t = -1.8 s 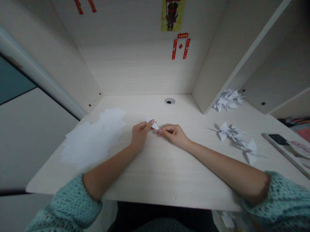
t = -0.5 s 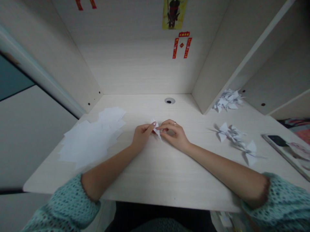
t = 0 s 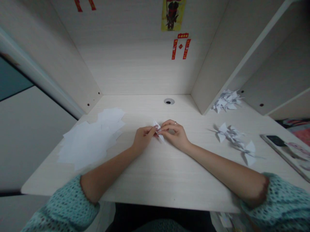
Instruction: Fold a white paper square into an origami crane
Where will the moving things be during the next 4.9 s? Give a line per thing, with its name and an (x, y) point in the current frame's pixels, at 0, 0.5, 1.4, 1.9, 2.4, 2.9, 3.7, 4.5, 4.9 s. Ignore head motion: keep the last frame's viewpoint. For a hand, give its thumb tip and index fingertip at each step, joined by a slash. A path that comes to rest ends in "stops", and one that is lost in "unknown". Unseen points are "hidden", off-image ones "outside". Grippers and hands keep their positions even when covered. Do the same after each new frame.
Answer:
left hand: (158, 127)/(158, 137) (158, 128)/(158, 137) (157, 127)/(159, 133) (158, 127)/(160, 132) (157, 128)/(154, 135) (158, 127)/(154, 133) (158, 128)/(157, 132) stops
right hand: (159, 133)/(159, 132) (158, 132)/(160, 131) (159, 129)/(158, 128) (159, 130)/(157, 131) (159, 129)/(158, 133) (159, 129)/(160, 133) (158, 131)/(160, 135) (161, 128)/(162, 127) (159, 134)/(155, 127)

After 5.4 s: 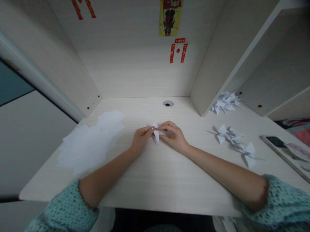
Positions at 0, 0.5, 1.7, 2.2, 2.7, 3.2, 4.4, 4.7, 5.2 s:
left hand: (154, 128)/(157, 134) (156, 128)/(156, 137) (157, 130)/(160, 133) (157, 130)/(159, 134) (158, 129)/(159, 134) (158, 129)/(158, 134) (158, 130)/(157, 133) (157, 130)/(157, 132) (158, 130)/(159, 127)

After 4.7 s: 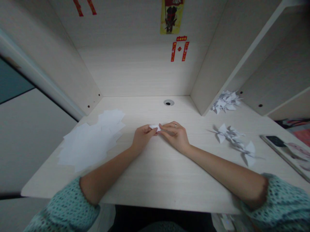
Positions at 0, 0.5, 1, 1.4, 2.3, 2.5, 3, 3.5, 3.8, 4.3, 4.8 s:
left hand: (158, 129)/(158, 131) (158, 129)/(160, 126) (161, 132)/(160, 125) (160, 133)/(160, 127) (159, 130)/(157, 128) (160, 130)/(157, 127) (158, 130)/(158, 127) (157, 128)/(158, 127) (157, 127)/(155, 122) (159, 129)/(159, 125) (157, 130)/(158, 124)
right hand: (160, 132)/(158, 127) (161, 131)/(158, 128) (162, 130)/(160, 127) (162, 129)/(161, 129) (163, 128)/(161, 129) (162, 129)/(161, 129) (161, 130)/(161, 132) (162, 130)/(161, 131) (160, 131)/(162, 132) (162, 132)/(158, 131) (162, 127)/(161, 126)

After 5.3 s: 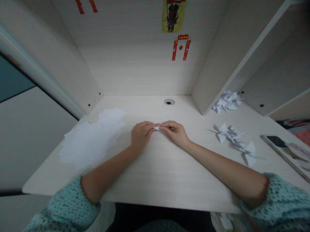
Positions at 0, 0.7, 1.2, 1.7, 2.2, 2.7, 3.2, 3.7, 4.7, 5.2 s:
left hand: (156, 128)/(159, 125) (155, 127)/(158, 125) (157, 130)/(158, 126) (160, 132)/(158, 133) (160, 130)/(157, 133) (159, 128)/(157, 131) (159, 130)/(157, 134) stops
right hand: (161, 128)/(160, 128) (161, 127)/(160, 128) (162, 128)/(160, 122) (162, 128)/(160, 127) (165, 125)/(164, 126) (167, 124)/(166, 126) (161, 129)/(161, 129) (162, 128)/(162, 128) stops

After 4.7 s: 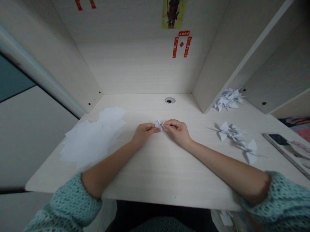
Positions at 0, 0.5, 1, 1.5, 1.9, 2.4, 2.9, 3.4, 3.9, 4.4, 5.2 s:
right hand: (163, 125)/(162, 127) (164, 125)/(164, 127) (165, 124)/(164, 126) (165, 123)/(163, 123) (166, 122)/(165, 123) (170, 119)/(168, 120) (167, 122)/(163, 121) (166, 122)/(165, 122) (165, 122)/(163, 123) stops

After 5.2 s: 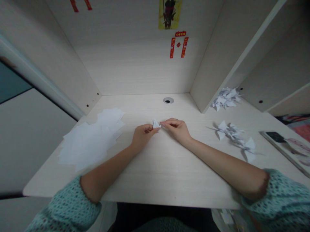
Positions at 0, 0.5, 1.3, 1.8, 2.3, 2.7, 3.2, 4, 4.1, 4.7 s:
left hand: (160, 129)/(156, 135) (160, 130)/(157, 134) (159, 128)/(155, 133) (160, 129)/(156, 134) (161, 131)/(156, 136) (160, 130)/(157, 134) (156, 125)/(156, 123) stops
right hand: (162, 124)/(161, 125) (163, 124)/(162, 125) (164, 121)/(162, 125) (162, 124)/(161, 125) (163, 124)/(162, 127) (159, 128)/(158, 125) (159, 127)/(161, 129) (157, 131)/(158, 131) (158, 130)/(158, 131) (159, 128)/(159, 128)

